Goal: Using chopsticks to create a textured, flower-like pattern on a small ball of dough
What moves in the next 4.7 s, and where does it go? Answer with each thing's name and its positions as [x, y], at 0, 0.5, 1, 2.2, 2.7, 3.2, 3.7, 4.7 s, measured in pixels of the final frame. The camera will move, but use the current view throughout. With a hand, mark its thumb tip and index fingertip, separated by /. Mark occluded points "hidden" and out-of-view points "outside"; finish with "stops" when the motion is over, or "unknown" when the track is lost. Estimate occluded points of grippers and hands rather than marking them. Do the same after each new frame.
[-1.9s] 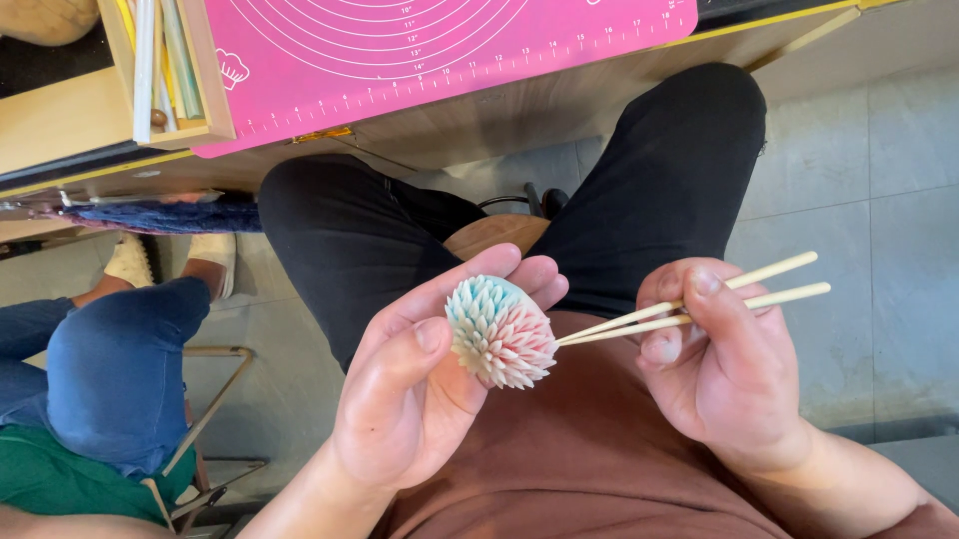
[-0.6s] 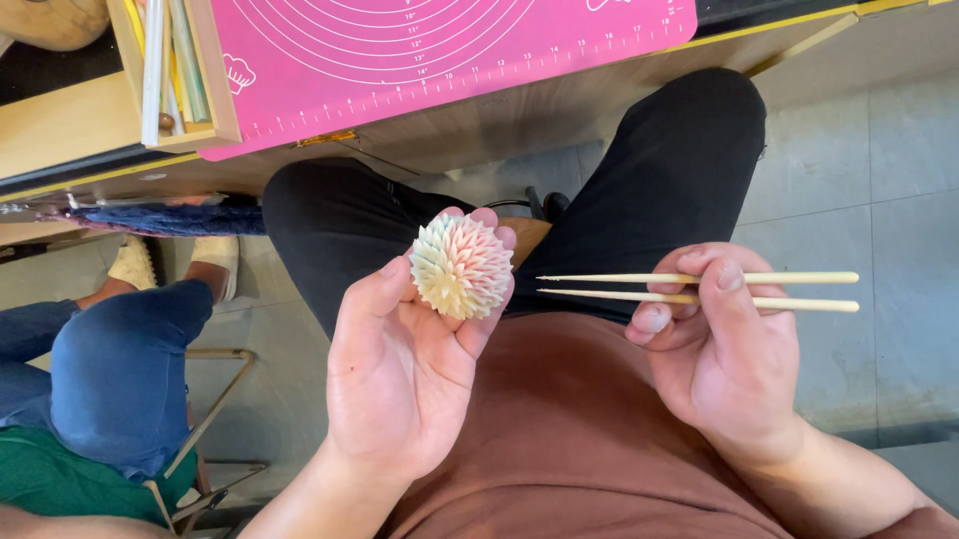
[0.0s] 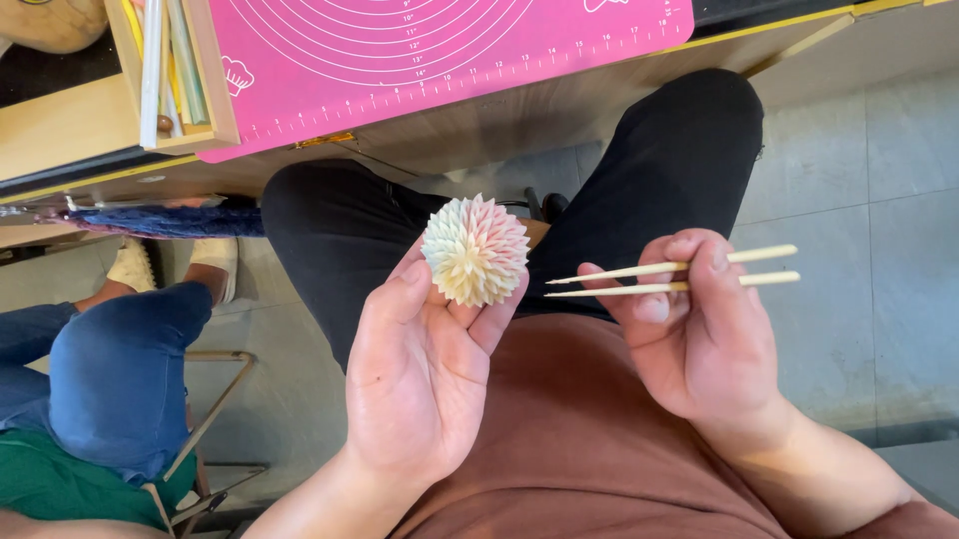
pastel dough flower ball: [475, 252] [508, 254] [509, 280] [518, 280] [522, 283] [527, 290] stops
pair of wooden chopsticks: [673, 277] [656, 256] [656, 261] [707, 285] [702, 287] [704, 291] [709, 296] [697, 294]
left hand: [421, 267]/[468, 217] [458, 275]/[489, 219] [467, 293]/[511, 239] [473, 286]/[527, 246] [476, 290]/[541, 248] [479, 292]/[549, 256] [472, 291]/[540, 252] [472, 296]/[543, 260]
right hand: [715, 248]/[679, 256] [697, 216]/[663, 231] [701, 224]/[664, 229] [746, 264]/[716, 262] [739, 267]/[711, 263] [745, 271]/[713, 271] [745, 271]/[710, 275] [725, 267]/[699, 269]

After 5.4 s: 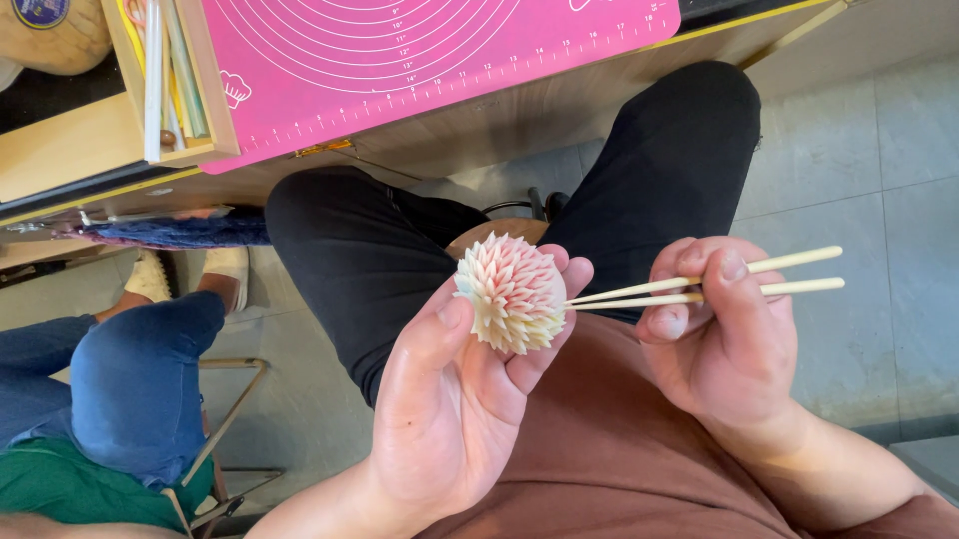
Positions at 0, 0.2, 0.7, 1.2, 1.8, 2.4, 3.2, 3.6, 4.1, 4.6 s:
pastel dough flower ball: [511, 292] [511, 294] [505, 288] [502, 286] [468, 279] [460, 236] [436, 197] [433, 182] [547, 247] [539, 309]
pair of wooden chopsticks: [703, 289] [709, 289] [714, 288] [715, 291] [890, 76] outside outside outside outside [866, 363]
left hand: [467, 302]/[529, 264] [468, 304]/[529, 260] [463, 304]/[522, 251] [460, 303]/[517, 248] [430, 292]/[477, 247] [434, 233]/[467, 201] [403, 195]/[443, 172] [388, 184]/[445, 148] [495, 231]/[566, 204] [477, 294]/[558, 255]
right hand: [725, 258]/[697, 268] [728, 257]/[695, 273] [727, 255]/[695, 267] [730, 258]/[697, 274] [916, 32]/[885, 35] outside outside outside outside [931, 365]/[863, 343]

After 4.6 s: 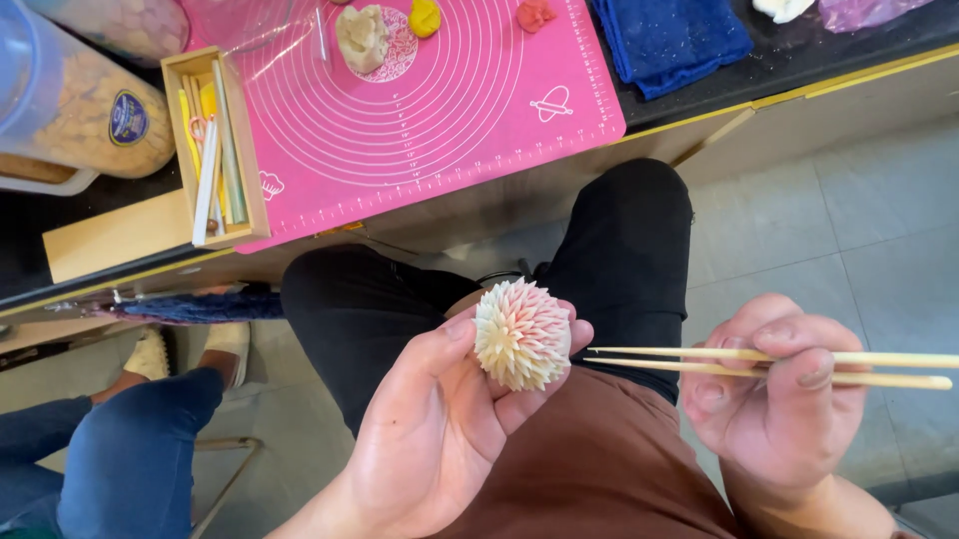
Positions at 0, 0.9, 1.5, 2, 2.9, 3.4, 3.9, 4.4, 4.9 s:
pastel dough flower ball: [523, 335] [502, 383] [503, 398] [508, 404] [507, 402] [506, 393] [496, 373] stops
pair of wooden chopsticks: [769, 364] [733, 406] [735, 411] [734, 414] [733, 375] [720, 390] [711, 392] stops
left hand: [475, 323]/[536, 296] [454, 375]/[529, 348] [459, 391]/[527, 365] [471, 402]/[535, 366] [468, 409]/[520, 352] [469, 395]/[520, 348] [454, 366]/[512, 345] [457, 363]/[520, 348] [459, 362]/[522, 348]
right hand: [809, 360]/[765, 349] [766, 406]/[726, 388] [770, 408]/[728, 397] [762, 410]/[723, 397] [770, 356]/[735, 358] [757, 373]/[716, 376] [730, 386]/[699, 378] stops

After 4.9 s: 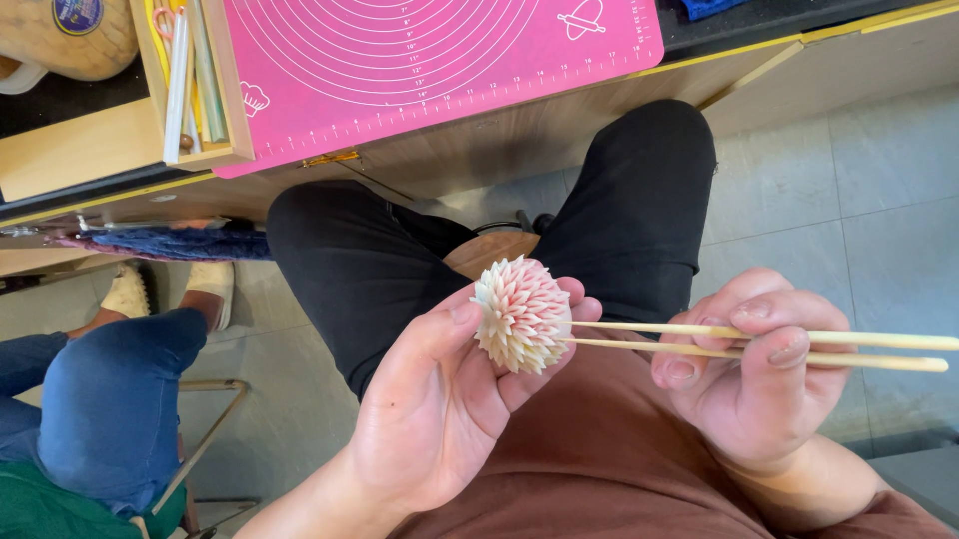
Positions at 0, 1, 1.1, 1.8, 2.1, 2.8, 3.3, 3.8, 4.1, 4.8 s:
pastel dough flower ball: [521, 314] [522, 315] [520, 314] [498, 304] [506, 308] [505, 308] [506, 309] [509, 310] [512, 316] [518, 320]
pair of wooden chopsticks: [764, 343] [760, 341] [758, 340] [759, 329] [714, 322] [702, 316] [701, 315] [701, 314] [704, 316] [715, 321]
left hand: [480, 299]/[550, 287] [476, 300]/[546, 284] [473, 299]/[545, 282] [458, 306]/[517, 260] [467, 313]/[521, 268] [467, 317]/[511, 256] [468, 315]/[514, 256] [468, 313]/[517, 262] [469, 317]/[526, 263] [480, 328]/[530, 267]
right hand: [789, 337]/[746, 329] [779, 335]/[744, 326] [777, 335]/[744, 326] [789, 306]/[748, 310] [745, 296]/[708, 303] [728, 287]/[694, 295] [730, 286]/[694, 296] [725, 285]/[691, 296] [728, 288]/[695, 298] [735, 289]/[702, 306]

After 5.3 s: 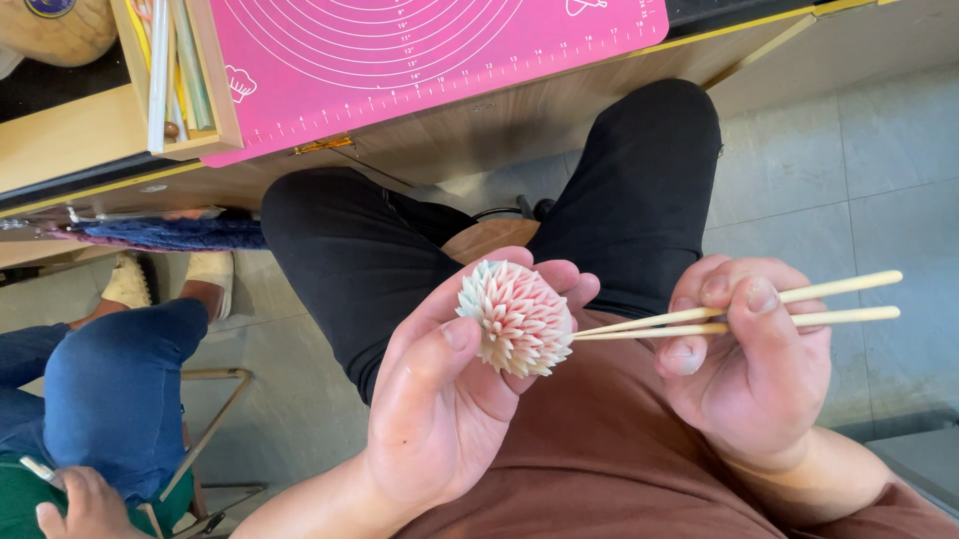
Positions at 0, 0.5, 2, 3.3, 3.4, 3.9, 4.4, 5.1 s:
pair of wooden chopsticks: [734, 317] [746, 321] [749, 328] [727, 319] [725, 319] [716, 309] [712, 309] [719, 314]
right hand: [752, 285]/[716, 304] [762, 292]/[729, 311] [787, 308]/[753, 317] [756, 288]/[718, 301] [753, 286]/[716, 299] [739, 276]/[704, 287] [732, 275]/[697, 286] [737, 279]/[704, 296]

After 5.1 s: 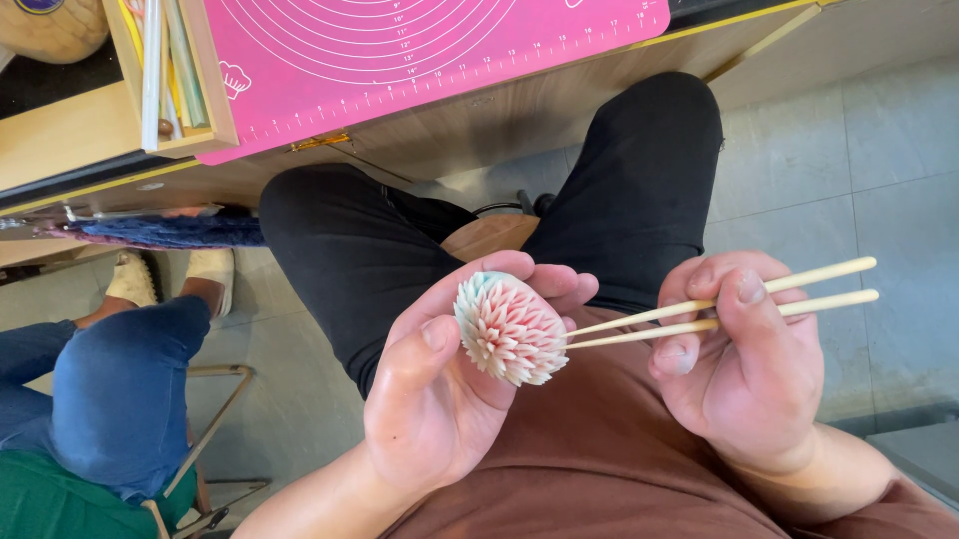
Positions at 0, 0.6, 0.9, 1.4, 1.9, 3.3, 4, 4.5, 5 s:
pair of wooden chopsticks: [721, 313] [725, 319] [740, 323] [758, 324] [766, 321] [732, 326] [750, 326] [729, 324] [724, 318]
left hand: [453, 326]/[525, 264] [456, 331]/[530, 269] [460, 327]/[533, 268] [461, 315]/[523, 257] [461, 302]/[524, 252] stops
right hand: [740, 277]/[705, 295] [738, 288]/[710, 303] [743, 294]/[715, 311] [758, 296]/[731, 318] [796, 298]/[760, 303] [765, 312]/[729, 313] [759, 303]/[744, 313] [737, 304]/[715, 313] [733, 292]/[707, 303]

